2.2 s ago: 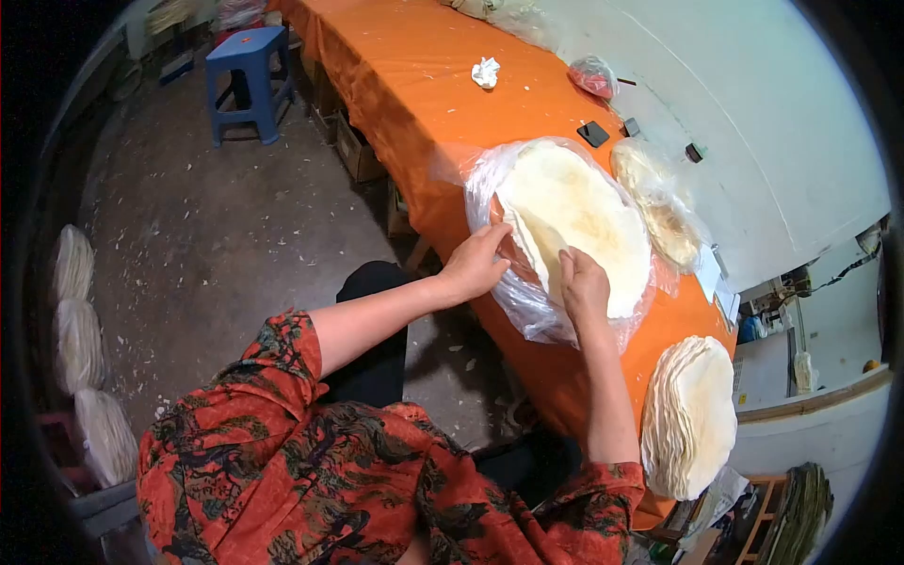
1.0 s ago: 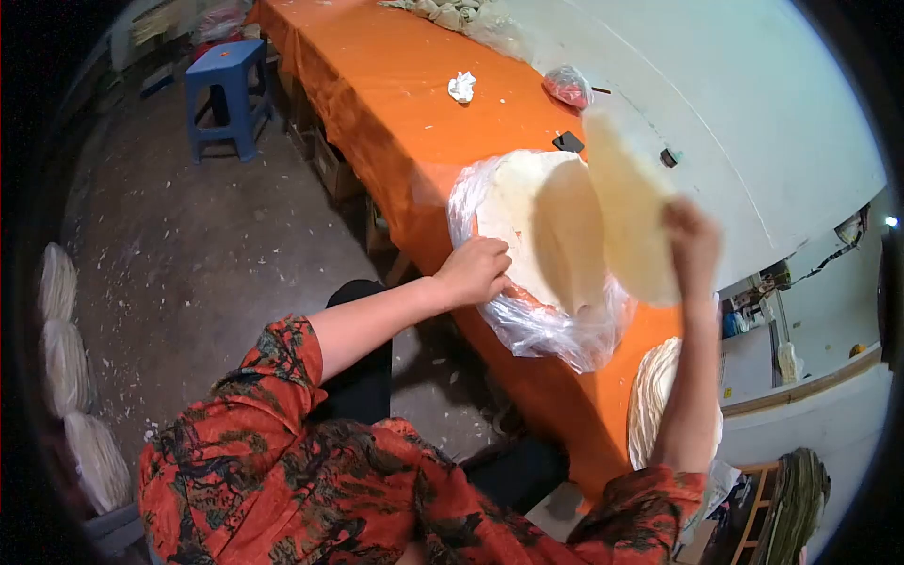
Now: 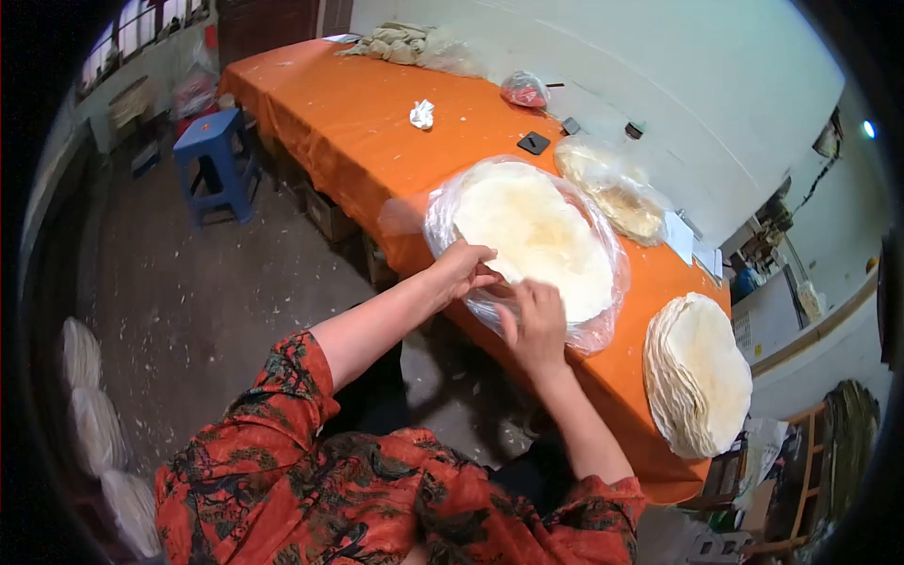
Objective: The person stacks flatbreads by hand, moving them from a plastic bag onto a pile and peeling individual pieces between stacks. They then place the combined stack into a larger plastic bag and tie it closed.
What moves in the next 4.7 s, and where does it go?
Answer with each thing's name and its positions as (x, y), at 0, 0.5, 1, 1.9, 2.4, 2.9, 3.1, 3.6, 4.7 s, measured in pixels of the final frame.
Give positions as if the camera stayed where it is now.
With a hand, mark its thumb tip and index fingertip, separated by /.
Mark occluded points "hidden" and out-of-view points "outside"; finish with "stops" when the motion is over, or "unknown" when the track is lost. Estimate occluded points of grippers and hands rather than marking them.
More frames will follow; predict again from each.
round pale flatbread: (534, 237) (584, 214) (500, 284) (525, 277) (542, 279) (749, 332) (718, 367) (707, 370) (708, 361)
left hand: (493, 244)/(497, 241) (537, 175)/(545, 167) (436, 266)/(444, 258) (460, 248)/(462, 249) (481, 233)/(492, 223) (739, 265)/(740, 260) (704, 322)/(704, 319) (684, 340)/(685, 330) (612, 373)/(620, 360)
right hand: (508, 302)/(519, 287) (613, 281)/(601, 266) (579, 293)/(580, 283) (595, 279)/(609, 267) (626, 291)/(630, 272) (797, 372)/(802, 357) (753, 410)/(758, 401) (733, 427)/(743, 421) (751, 405)/(751, 398)

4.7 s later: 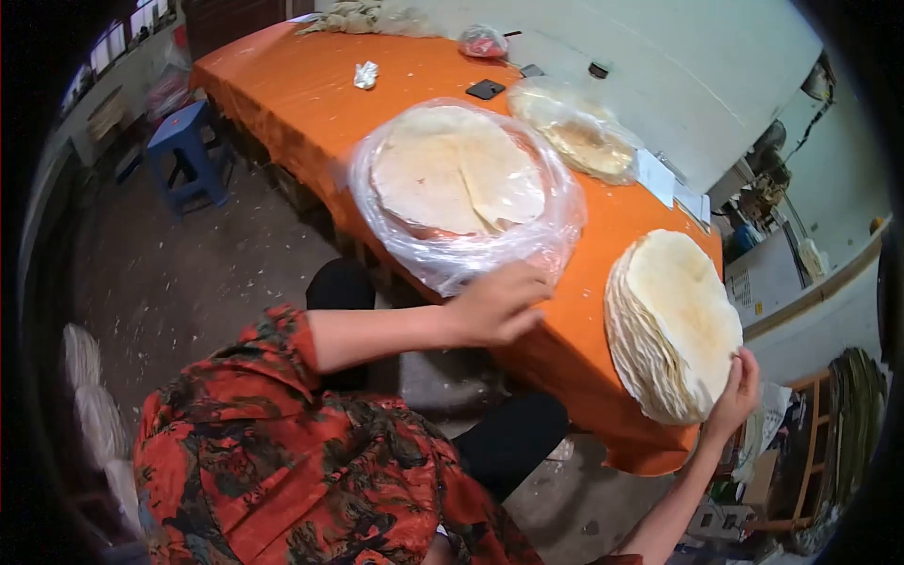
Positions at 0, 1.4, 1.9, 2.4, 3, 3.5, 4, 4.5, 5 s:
thin ragged flatbread with a small hole: (456, 171) (467, 85) (428, 212) (515, 124) (477, 169) (467, 166) (476, 179) (473, 183) (465, 177)
large clear plastic bag: (469, 212) (434, 179) (444, 215) (444, 215) (444, 215) (444, 215) (450, 213) (441, 204) (444, 190)
left hand: (538, 313)/(547, 297) (370, 212)/(376, 180) (350, 209)/(369, 208) (451, 51)/(466, 56) (403, 159)/(409, 152) (393, 156)/(384, 145) (405, 196)/(406, 181) (384, 139)/(377, 122) (392, 130)/(391, 133)
right hand: (737, 362)/(738, 353) (476, 114)/(464, 98) (435, 277)/(426, 259) (584, 89)/(576, 80) (480, 223)/(476, 216) (462, 213)/(461, 211) (527, 242)/(553, 211) (541, 194)/(545, 179) (399, 209)/(409, 169)

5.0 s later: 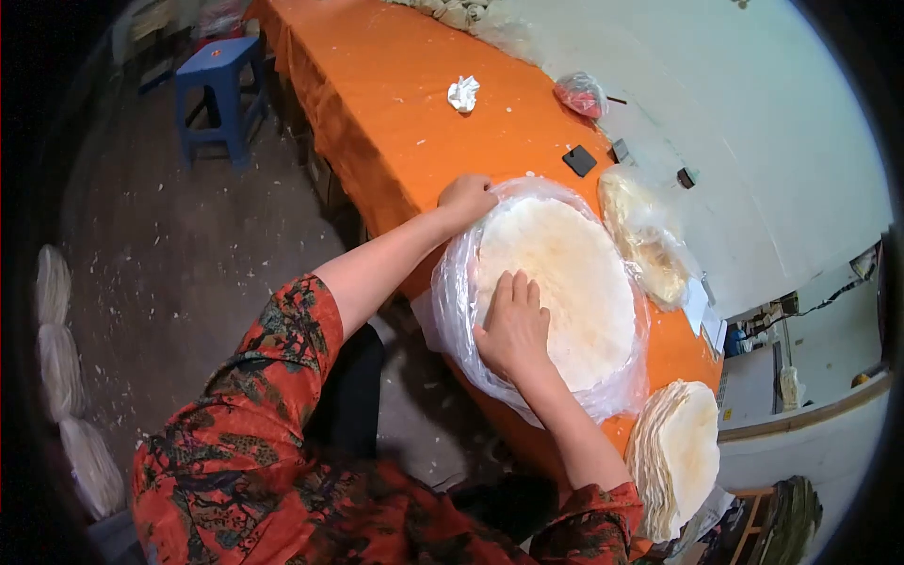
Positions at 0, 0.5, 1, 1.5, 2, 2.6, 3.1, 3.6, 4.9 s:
large clear plastic bag: (537, 304) (521, 302) (526, 311) (528, 302) (517, 311) (509, 309) (514, 314) (525, 328) (533, 315)
right hand: (490, 321)/(516, 277) (567, 283)/(564, 282) (510, 285)/(514, 284) (594, 234)/(595, 225) (612, 244)/(616, 239) (628, 243)/(630, 236) (586, 277)/(598, 246) (551, 352)/(555, 332) (590, 344)/(610, 324)

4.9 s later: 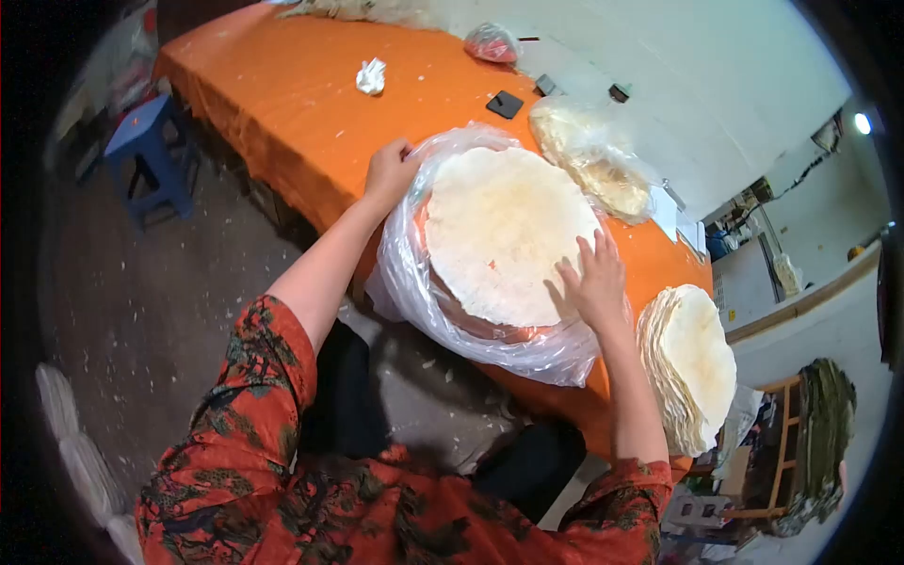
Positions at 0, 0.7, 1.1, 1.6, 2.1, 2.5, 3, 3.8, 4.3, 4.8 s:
large clear plastic bag: (494, 261) (530, 278) stops
stack of round flatbreads: hidden hidden hidden (711, 387) (712, 380) (726, 378) (715, 402) (672, 418) (656, 380) (513, 234)
left hand: (426, 154)/(412, 159) (565, 247)/(584, 225) (561, 271)/(564, 239) (559, 270)/(563, 240) (652, 344)/(646, 335) (709, 317)/(696, 354) (715, 363)/(710, 350) (666, 382)/(662, 366) (628, 291)/(642, 268) (445, 185)/(450, 166)
right hand: (559, 272)/(574, 247) (555, 282)/(577, 260) (588, 292)/(609, 280) (684, 407)/(713, 385) (695, 407)/(696, 398) (748, 397)/(749, 387) (692, 487)/(670, 483) (702, 460)/(699, 448) (741, 417)/(742, 387) (585, 290)/(605, 249)

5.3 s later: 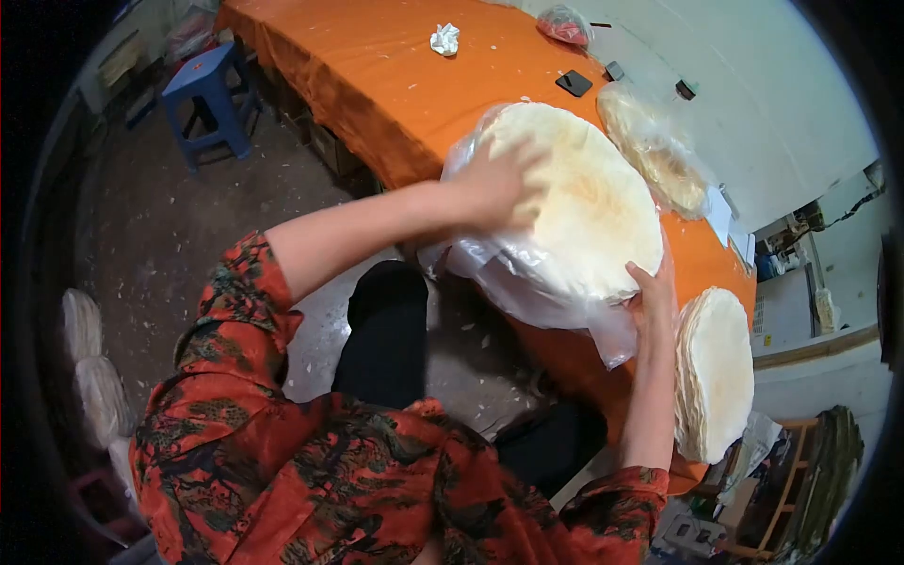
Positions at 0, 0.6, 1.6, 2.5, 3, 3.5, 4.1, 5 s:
large clear plastic bag: (537, 282) (537, 291) (559, 290) (546, 262) stops
stack of round flatbreads: (568, 201) (564, 199) (560, 180) (573, 199) (554, 190) stops
left hand: (523, 203)/(544, 179) (466, 304)/(485, 287) (488, 242)/(491, 226) (514, 178)/(506, 140) (531, 194)/(528, 160) (573, 255)/(576, 224) (569, 254)/(573, 223) (573, 236)/(576, 213)
right hand: (633, 266)/(655, 224) (631, 266)/(652, 233) (651, 220)/(646, 218) (584, 255)/(621, 222) (591, 270)/(608, 244) (687, 414)/(712, 395) (704, 409)/(707, 398) (714, 412)/(713, 397)

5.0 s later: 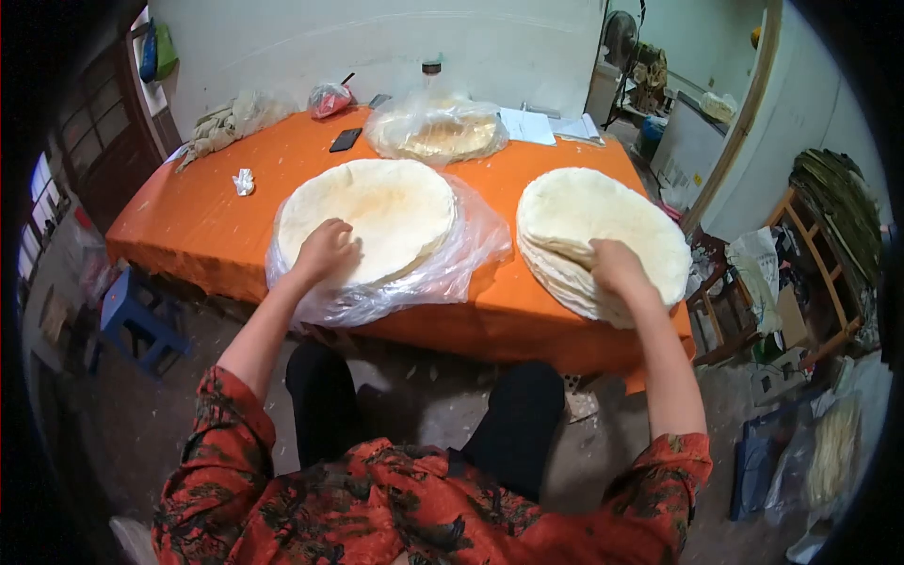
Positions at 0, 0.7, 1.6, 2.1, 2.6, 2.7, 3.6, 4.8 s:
stack of round flatbreads: (605, 230) (606, 269) (624, 268) (603, 288) (431, 212) (385, 159) (344, 219) (365, 218)
left hand: (353, 245)/(348, 230) (530, 244)/(548, 256) (547, 225)/(548, 224) (522, 259)/(529, 239) (297, 178)/(319, 155) (256, 138)/(278, 126) (292, 231)/(280, 213) (263, 257)/(255, 239)
right hand: (602, 264)/(594, 254) (595, 329)/(598, 317) (708, 295)/(705, 281) (690, 333)/(676, 323) (550, 186)/(544, 164) (497, 131)/(495, 119) (410, 222)/(428, 190) (470, 277)/(477, 262)

